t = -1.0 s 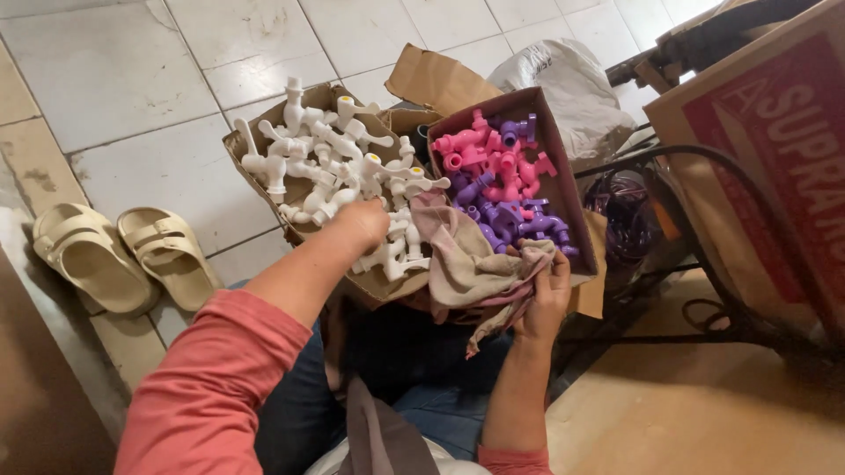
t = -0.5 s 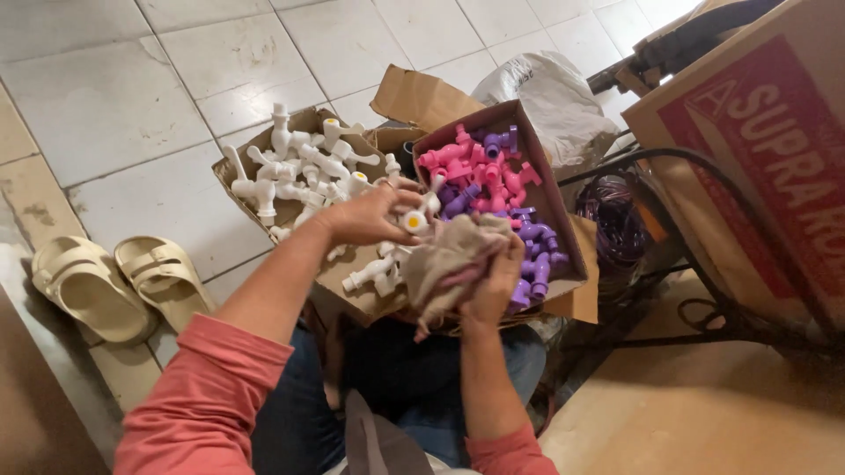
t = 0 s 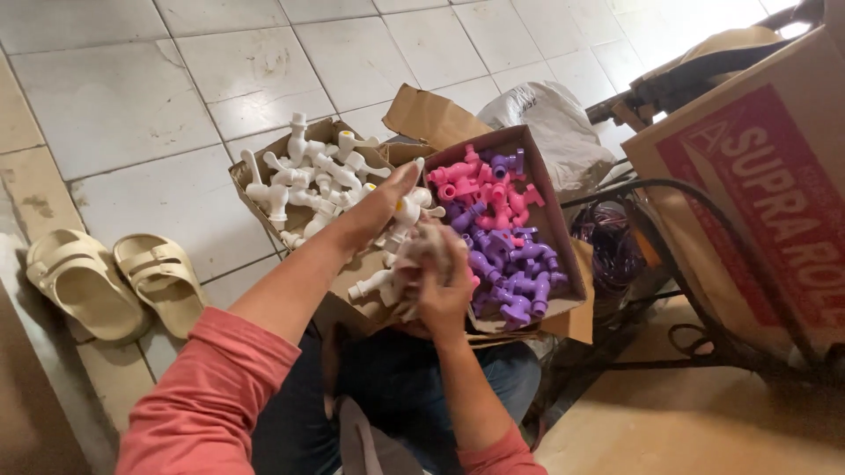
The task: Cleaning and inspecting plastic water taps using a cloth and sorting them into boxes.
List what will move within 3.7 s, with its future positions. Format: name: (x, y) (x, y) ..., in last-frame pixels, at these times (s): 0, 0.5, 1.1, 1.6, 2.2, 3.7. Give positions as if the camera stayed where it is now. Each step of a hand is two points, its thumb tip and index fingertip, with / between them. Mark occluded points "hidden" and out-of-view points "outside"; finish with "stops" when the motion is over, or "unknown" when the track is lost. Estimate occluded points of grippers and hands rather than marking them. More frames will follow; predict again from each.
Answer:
beige and pink cloth: (420, 264) (432, 242) (428, 218) (451, 213) (402, 285) (488, 359)
white plastic tap with yellow cap: (411, 210) (420, 200) (433, 189) (450, 186) (431, 205) (406, 216)
left hand: (417, 167)/(420, 171) (449, 182)/(423, 147) (382, 148)/(412, 174) (409, 171)/(405, 164) (405, 164)/(401, 165) (357, 195)/(358, 190)
right hand: (427, 254)/(442, 230) (462, 217)/(450, 225) (439, 202)/(434, 201) (413, 212)/(415, 186) (416, 231)/(420, 207) (512, 372)/(497, 367)

